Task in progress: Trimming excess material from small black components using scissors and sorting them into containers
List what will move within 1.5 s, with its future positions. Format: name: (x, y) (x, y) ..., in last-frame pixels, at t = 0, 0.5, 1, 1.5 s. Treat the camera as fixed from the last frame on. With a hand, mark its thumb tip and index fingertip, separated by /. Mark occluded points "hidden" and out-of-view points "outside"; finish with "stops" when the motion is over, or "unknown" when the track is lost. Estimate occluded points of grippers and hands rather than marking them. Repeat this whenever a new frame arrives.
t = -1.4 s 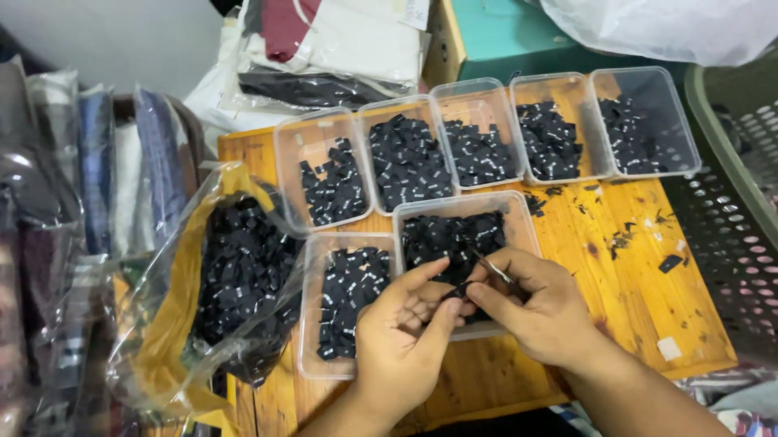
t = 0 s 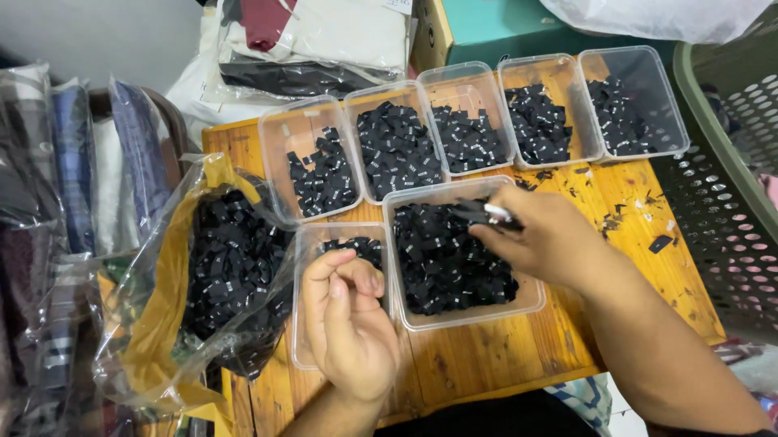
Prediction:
small metal thread snips: (491, 215) (439, 258) (465, 248) (452, 263)
right hand: (477, 237)/(497, 226) (447, 280)/(456, 258) (474, 275)/(487, 254) (482, 281)/(477, 268)

